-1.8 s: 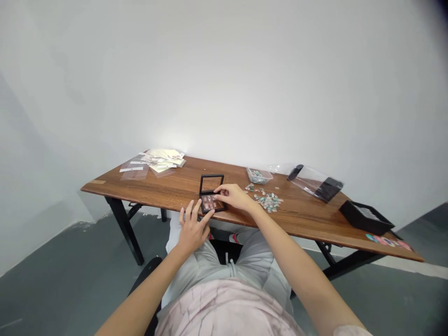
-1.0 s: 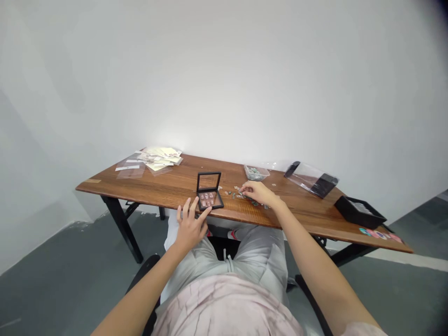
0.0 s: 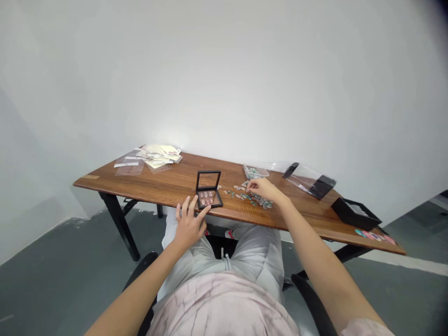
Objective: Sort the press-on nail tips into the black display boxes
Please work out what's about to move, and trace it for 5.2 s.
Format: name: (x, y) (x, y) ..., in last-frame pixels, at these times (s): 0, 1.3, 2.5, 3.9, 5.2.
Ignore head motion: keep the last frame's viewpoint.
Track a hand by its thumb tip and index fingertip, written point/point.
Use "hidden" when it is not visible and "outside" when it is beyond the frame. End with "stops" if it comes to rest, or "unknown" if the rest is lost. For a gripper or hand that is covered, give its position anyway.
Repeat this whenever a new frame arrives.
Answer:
pink press-on nail tip: hidden (246, 193) (215, 199) stops
right hand: (251, 190)/(248, 191) (247, 194)/(247, 193) (217, 202)/(216, 200) (232, 187)/(232, 188) (253, 188)/(249, 187)

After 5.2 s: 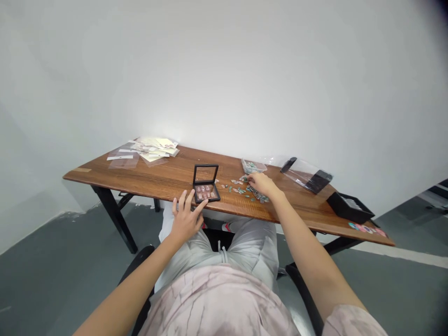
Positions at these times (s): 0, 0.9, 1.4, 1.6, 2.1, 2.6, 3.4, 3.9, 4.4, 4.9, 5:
right hand: (251, 182)/(247, 182) (251, 185)/(248, 183) (256, 192)/(256, 189) (255, 194)/(255, 192) (254, 183)/(255, 187) (234, 196)/(234, 195) (232, 197)/(231, 195) (253, 186)/(251, 187) (257, 193)/(254, 193) (249, 196)/(247, 197) (249, 196)/(247, 197)

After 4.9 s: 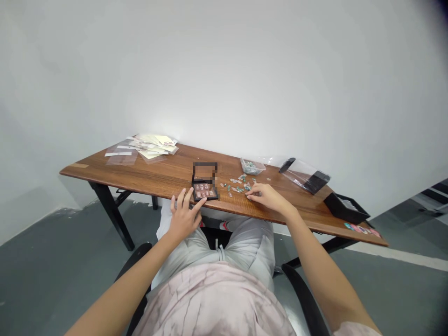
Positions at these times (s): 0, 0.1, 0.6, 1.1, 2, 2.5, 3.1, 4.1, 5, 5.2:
small decorated press-on nail tip: (247, 195) (247, 195) (243, 191) (243, 195) (214, 187) (211, 186) stops
right hand: (248, 195)/(246, 196) (248, 195)/(246, 196) (244, 190)/(243, 194) (243, 196)/(243, 196) (215, 187)/(214, 187) (213, 188)/(212, 187) (223, 187)/(222, 184) (219, 187)/(217, 186) (218, 184)/(217, 183) (214, 186)/(213, 184)

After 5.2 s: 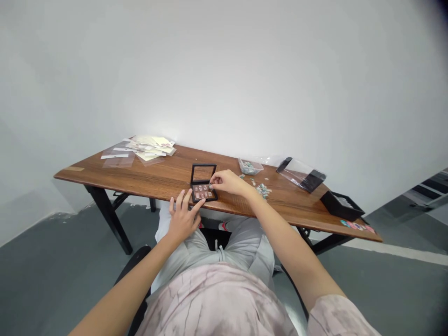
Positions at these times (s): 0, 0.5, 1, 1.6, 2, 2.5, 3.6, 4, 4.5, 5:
right hand: (213, 187)/(211, 185) (209, 189)/(208, 188) (212, 189)/(209, 187) (209, 189)/(208, 187) (210, 189)/(208, 187) (204, 188)/(202, 185) stops

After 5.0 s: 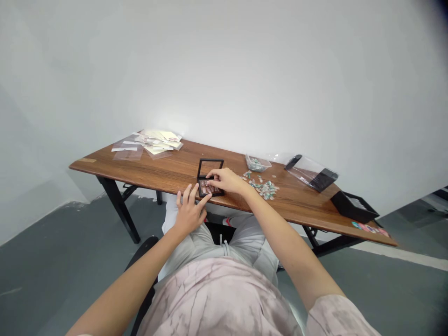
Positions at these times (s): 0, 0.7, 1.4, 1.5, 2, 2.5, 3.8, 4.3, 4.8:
right hand: (210, 182)/(207, 179) (211, 184)/(209, 180) (213, 184)/(210, 180) (215, 183)/(212, 179) (216, 184)/(213, 183) (221, 182)/(218, 181) (219, 183)/(218, 182) (220, 183)/(218, 182) (217, 183)/(215, 182)

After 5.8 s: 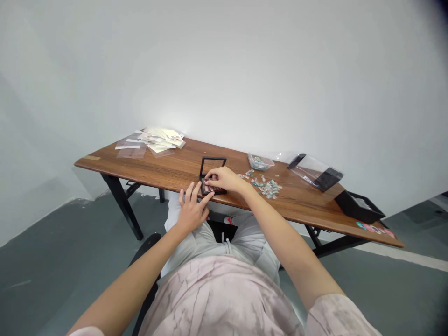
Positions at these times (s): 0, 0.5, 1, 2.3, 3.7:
right hand: (206, 183)/(206, 181) (211, 183)/(209, 180) (213, 181)/(211, 178) (217, 182)/(215, 181) (226, 178)/(224, 179)

